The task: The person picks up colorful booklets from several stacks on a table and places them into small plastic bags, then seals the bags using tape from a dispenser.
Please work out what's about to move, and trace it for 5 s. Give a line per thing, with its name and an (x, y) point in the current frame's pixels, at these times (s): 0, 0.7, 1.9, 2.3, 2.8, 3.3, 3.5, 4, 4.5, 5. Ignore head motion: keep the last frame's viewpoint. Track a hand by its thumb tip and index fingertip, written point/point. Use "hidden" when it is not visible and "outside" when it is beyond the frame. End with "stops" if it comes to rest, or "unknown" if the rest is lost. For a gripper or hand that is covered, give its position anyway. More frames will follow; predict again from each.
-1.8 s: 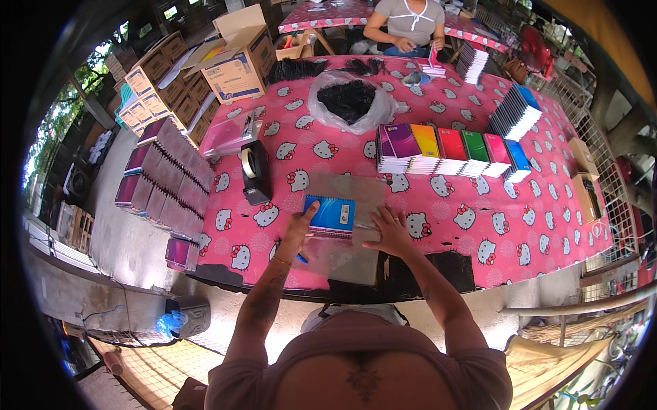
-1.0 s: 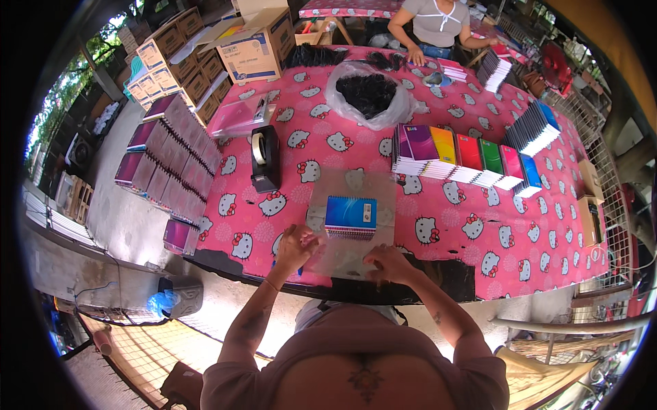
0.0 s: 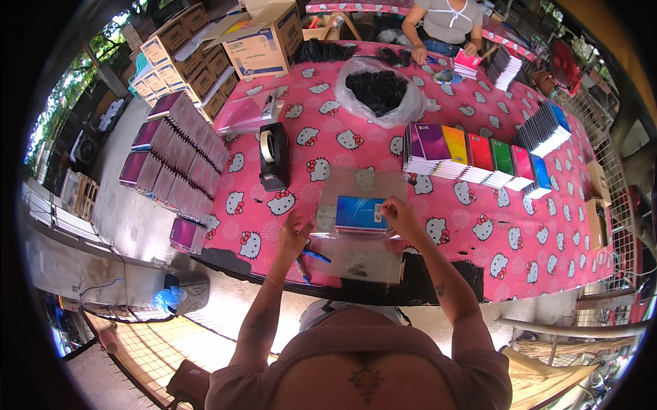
left hand: (311, 224)/(297, 212) (354, 181)/(356, 177) (361, 223)/(365, 218) (359, 221)/(363, 210) (270, 172)/(271, 173) (302, 195)/(302, 196) (361, 215)/(353, 219) (373, 234)/(374, 221) (262, 179)/(257, 175) (258, 189)/(258, 188)
right hand: (381, 211)/(384, 208) (342, 248)/(348, 226) (350, 244)/(352, 227) (372, 234)/(372, 215) (370, 237)/(372, 220) (369, 238)/(371, 222) (367, 237)/(371, 224) (372, 193)/(373, 187) (371, 222)/(368, 205) (349, 221)/(349, 200)

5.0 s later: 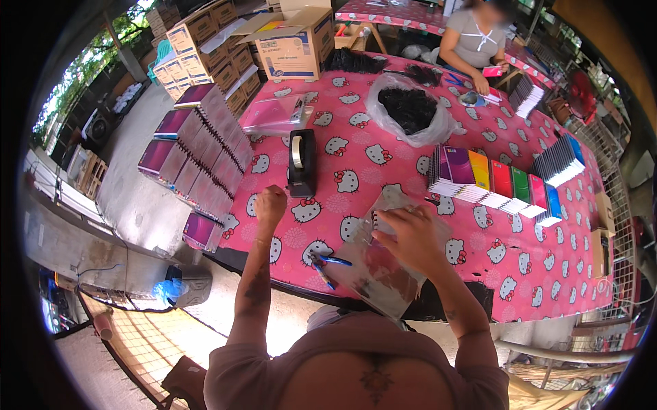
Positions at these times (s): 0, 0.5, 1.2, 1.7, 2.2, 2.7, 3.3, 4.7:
left hand: (280, 192)/(280, 191) (372, 216)/(379, 210) (383, 221)/(384, 205) (385, 228)/(386, 216) (285, 177)/(273, 173) (289, 192)/(289, 190) (384, 211)/(381, 211) (294, 184)/(295, 185)
right hand: (379, 236)/(381, 215) (402, 230)/(410, 206) (396, 216)/(395, 199) (395, 235)/(397, 219) (385, 220)/(391, 208) (400, 220)/(410, 210) (391, 219)/(402, 206) (384, 234)/(392, 219)

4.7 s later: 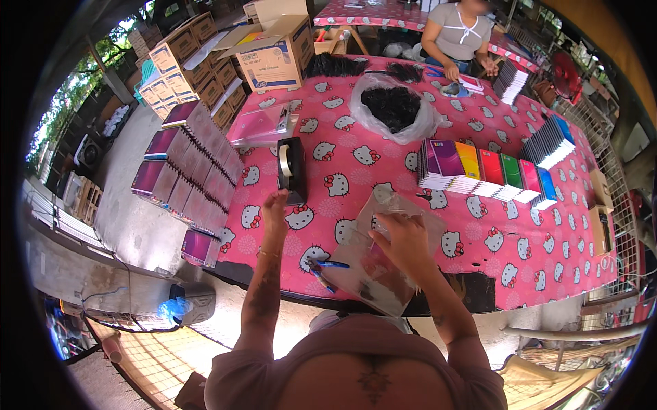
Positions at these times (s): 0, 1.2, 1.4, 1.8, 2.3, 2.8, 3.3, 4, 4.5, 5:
stack of spiral notebooks with blue and purple covers: (388, 236) (388, 235) (387, 236) (381, 228) (383, 237) (387, 228) (391, 227) (387, 229) (391, 228) (189, 251)
clear plastic wrapper: (386, 234) (389, 229) (389, 230) (382, 223) (383, 233) (387, 224) (391, 225) (387, 227) (391, 228) (189, 251)
left hand: (283, 193)/(284, 194) (381, 220)/(387, 219) (388, 223)/(397, 218) (376, 216)/(377, 198) (378, 240)/(383, 227) (389, 217)/(383, 200) (288, 187)/(288, 186) (385, 213)/(381, 212) (382, 244)/(372, 217) (177, 252)/(186, 261)
right hand: (375, 233)/(381, 217) (388, 256)/(390, 233) (381, 257)/(382, 234) (397, 214)/(394, 202) (394, 237)/(390, 225) (391, 222)/(398, 205) (397, 220)/(401, 207) (394, 221)/(399, 206) (406, 251)/(406, 238) (408, 266)/(417, 234)

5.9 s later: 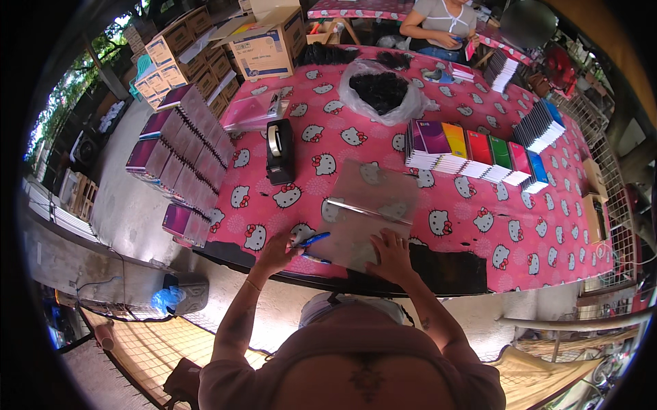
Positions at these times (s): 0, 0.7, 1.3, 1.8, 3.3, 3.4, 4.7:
stack of assorted colorful spiral notebooks: hidden hidden (544, 167) (536, 225) (507, 236) stops
left hand: (298, 246)/(293, 241) (295, 249)/(296, 245) (487, 208)/(491, 196) (528, 181)/(531, 172) (493, 181)/(503, 172) (491, 193)/(502, 185) (405, 142)/(381, 134)
right hand: (369, 264)/(373, 236) (356, 271)/(343, 261) (522, 193)/(532, 175) (528, 232)/(531, 225) (514, 222)/(517, 214) (508, 228)/(510, 219) (499, 247)/(502, 239)

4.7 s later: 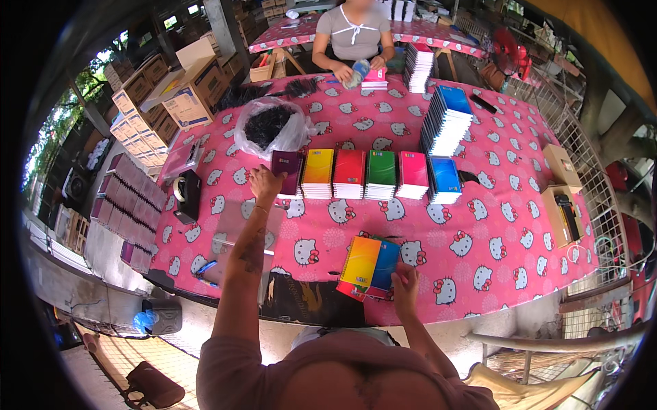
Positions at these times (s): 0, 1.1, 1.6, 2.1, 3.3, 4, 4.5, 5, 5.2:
stack of assorted colorful spiral notebooks: (369, 266) (306, 291) (234, 271) (237, 280) (235, 276) (229, 279) (238, 246) stops
left hand: (285, 174)/(264, 170) (298, 302)/(306, 289) (254, 284)/(248, 257) (238, 288)/(239, 271) (255, 294)/(246, 265) (252, 292)/(239, 258) (238, 231)/(238, 241) (225, 225)/(235, 239) (227, 228)/(237, 239)
right hand: (394, 275)/(400, 266) (327, 278)/(324, 270) (248, 294)/(271, 253) (253, 289)/(270, 259) (246, 293)/(258, 257) (248, 292)/(259, 265) (271, 257)/(274, 236) (268, 245)/(272, 245) (274, 247)/(276, 248)

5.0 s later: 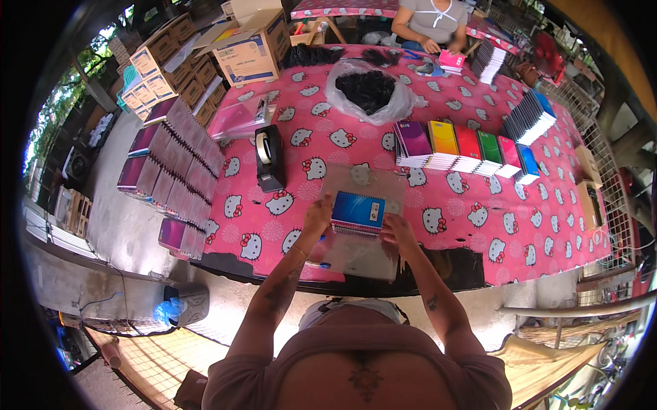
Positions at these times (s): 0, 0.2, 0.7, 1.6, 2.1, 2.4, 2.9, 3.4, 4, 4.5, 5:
blue-handled pliers: (316, 252) (316, 252) (303, 242) (314, 255) stops
clear plastic wrapper: (356, 223) (356, 223) (360, 221) (363, 213) (369, 206) (373, 204) (367, 207) (360, 213) stops
left hand: (331, 191)/(335, 209) (333, 195)/(339, 208) (298, 244)/(297, 237) (324, 214)/(325, 211) (360, 177)/(359, 176) (371, 180)/(370, 176) (370, 186)/(368, 180) (360, 221)/(362, 216) (346, 225)/(348, 208) (273, 175)/(276, 176) (346, 204)/(344, 207)
right hand: (390, 214)/(386, 215) (396, 217)/(390, 219) (367, 260)/(368, 254) (378, 222)/(380, 210) (350, 244)/(350, 221) (353, 246)/(350, 222) (352, 239)/(350, 220) (348, 241)/(351, 219) (374, 232)/(373, 217) (373, 237)/(374, 220) (370, 234)/(370, 223)

